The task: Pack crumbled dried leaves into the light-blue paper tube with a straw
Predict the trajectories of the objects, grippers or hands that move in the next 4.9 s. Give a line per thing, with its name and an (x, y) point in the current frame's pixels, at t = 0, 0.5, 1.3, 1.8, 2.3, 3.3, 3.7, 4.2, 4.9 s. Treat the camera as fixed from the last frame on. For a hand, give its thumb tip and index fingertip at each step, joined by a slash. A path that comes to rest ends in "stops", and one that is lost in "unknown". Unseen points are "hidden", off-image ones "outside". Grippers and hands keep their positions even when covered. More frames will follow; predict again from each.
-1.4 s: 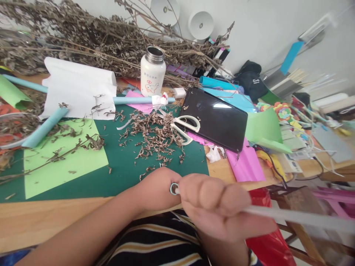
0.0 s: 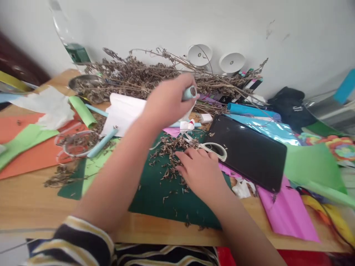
short light-blue paper tube: (190, 93) (162, 132) (177, 146) (174, 143) (177, 149) (178, 153) (179, 151) (180, 152) (190, 173)
pinch of crumbled dried leaves: hidden (179, 141) (194, 150) (193, 152) (192, 153) (195, 152) (196, 155) (193, 157) (200, 172)
left hand: (195, 99)/(189, 99) (169, 137)/(168, 135) (191, 152)/(186, 149) (188, 145)/(185, 146) (191, 151)/(191, 151) (196, 153)/(195, 153) (196, 160)/(194, 153) (195, 160)/(190, 160) (207, 180)/(200, 183)
right hand: (183, 164)/(179, 155) (181, 145)/(180, 144) (199, 152)/(194, 151) (197, 154)/(194, 154) (193, 157)/(194, 159) (198, 155)/(197, 155) (200, 158)/(198, 158) (193, 163)/(194, 158) (205, 172)/(203, 175)

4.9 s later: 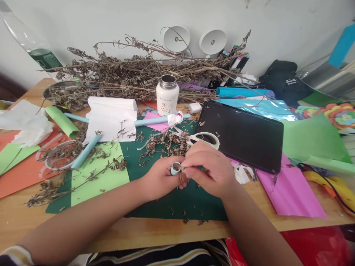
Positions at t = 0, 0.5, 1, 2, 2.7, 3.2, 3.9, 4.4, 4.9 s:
short light-blue paper tube: (175, 169) (176, 193) (182, 207) (180, 204) (180, 207) (177, 204) (181, 207) (176, 203) (179, 209)
translucent white straw: (217, 188) (217, 188) (217, 188) (217, 188) (217, 188) (217, 188) (217, 188) (219, 189) (223, 196)
pinch of crumbled dried leaves: (180, 168) (176, 191) hidden hidden (182, 210) (181, 206) hidden hidden hidden
left hand: (193, 175)/(187, 179) (192, 203)/(188, 203) (186, 210)/(186, 219) (181, 211)/(183, 217) (182, 211)/(185, 219) (179, 213)/(191, 213) (186, 212)/(190, 222) (182, 202)/(188, 207) (184, 210)/(184, 220)
right hand: (186, 167)/(183, 171) (180, 189)/(181, 198) (187, 210)/(183, 208) (185, 207)/(183, 208) (185, 210)/(185, 212) (188, 207)/(185, 210) (197, 218)/(186, 217) (217, 190)/(222, 187) unknown

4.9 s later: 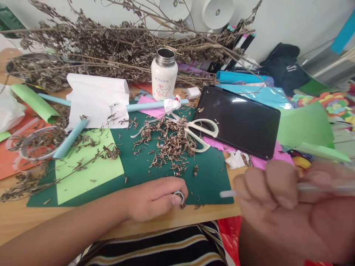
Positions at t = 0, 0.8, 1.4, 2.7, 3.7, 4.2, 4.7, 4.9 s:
short light-blue paper tube: (179, 197) (180, 196) (180, 195) (184, 198) (188, 199) (186, 198) (188, 202) (190, 205)
translucent white straw: (222, 182) (264, 223) (297, 169) hidden (266, 193) (267, 177) (268, 164) (268, 158)
left hand: (185, 198)/(183, 207) (184, 205)/(189, 206) (181, 200)/(180, 205) (188, 211)/(186, 204) (191, 214)/(185, 206) (192, 209)/(184, 206) (193, 215)/(186, 208) (194, 236)/(186, 207)

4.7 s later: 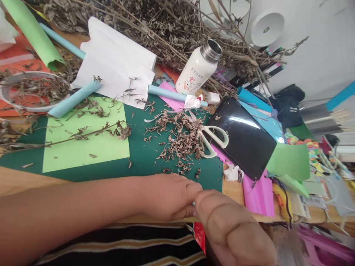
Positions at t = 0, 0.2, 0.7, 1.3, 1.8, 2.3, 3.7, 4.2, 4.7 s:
short light-blue paper tube: (194, 203) (196, 207) (194, 204) (197, 206) (197, 205) (196, 203) (168, 169) (169, 173) (171, 178)
translucent white straw: (311, 192) (309, 187) (321, 227) (326, 229) (335, 225) (343, 221) hidden hidden (248, 198)
left hand: (198, 217)/(191, 208) (200, 238)/(191, 208) (211, 217)/(191, 213) (217, 230)/(193, 211) (218, 223)/(191, 210) (223, 249)/(192, 211) (172, 173)/(160, 173) (171, 177)/(161, 176) (177, 193)/(165, 183)
right hand: outside/(219, 249) (320, 208)/(279, 222) outside/(281, 234) outside/(288, 237) unknown

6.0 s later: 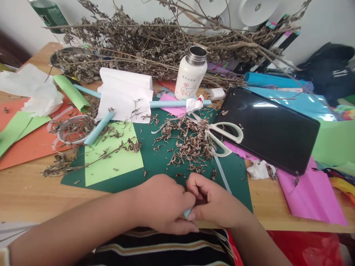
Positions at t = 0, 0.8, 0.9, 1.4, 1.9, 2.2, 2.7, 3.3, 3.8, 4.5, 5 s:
short light-blue paper tube: (187, 213) hidden hidden hidden hidden (265, 151) (221, 179) (210, 170) (214, 170) (222, 164) (221, 161)
translucent white straw: (225, 181) (231, 188) (238, 201) stops
left hand: (195, 230)/(181, 208) (185, 190)/(167, 196) (182, 183)/(163, 190) (178, 169)/(170, 183) unknown
right hand: (189, 218)/(200, 198) (225, 222)/(235, 218) (243, 207)/(249, 207) (257, 206)/(257, 203) (264, 203)/(263, 199) (225, 192)/(284, 162) (208, 202)/(284, 171) (198, 197)/(236, 149) (206, 186)/(240, 159) (218, 204)/(247, 134) (243, 198)/(238, 133)

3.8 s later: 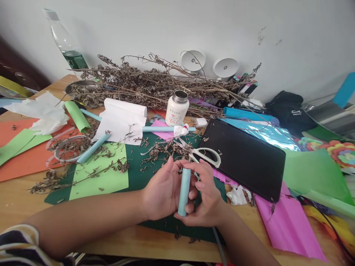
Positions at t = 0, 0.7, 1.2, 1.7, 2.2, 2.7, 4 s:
short light-blue paper tube: (184, 192) (193, 188) (190, 185) (190, 184) (190, 184) (190, 184) (193, 189)
left hand: (175, 155)/(190, 166) (185, 224)/(200, 201) (190, 212)/(198, 197) (191, 211)/(195, 193) (192, 210)/(194, 192) (194, 210)/(195, 192) (197, 215)/(199, 200)
right hand: (180, 209)/(196, 183) (188, 227)/(209, 163) (203, 218)/(203, 161) (199, 214)/(201, 162) (195, 211)/(197, 161) (203, 208)/(197, 163) (192, 220)/(198, 166)

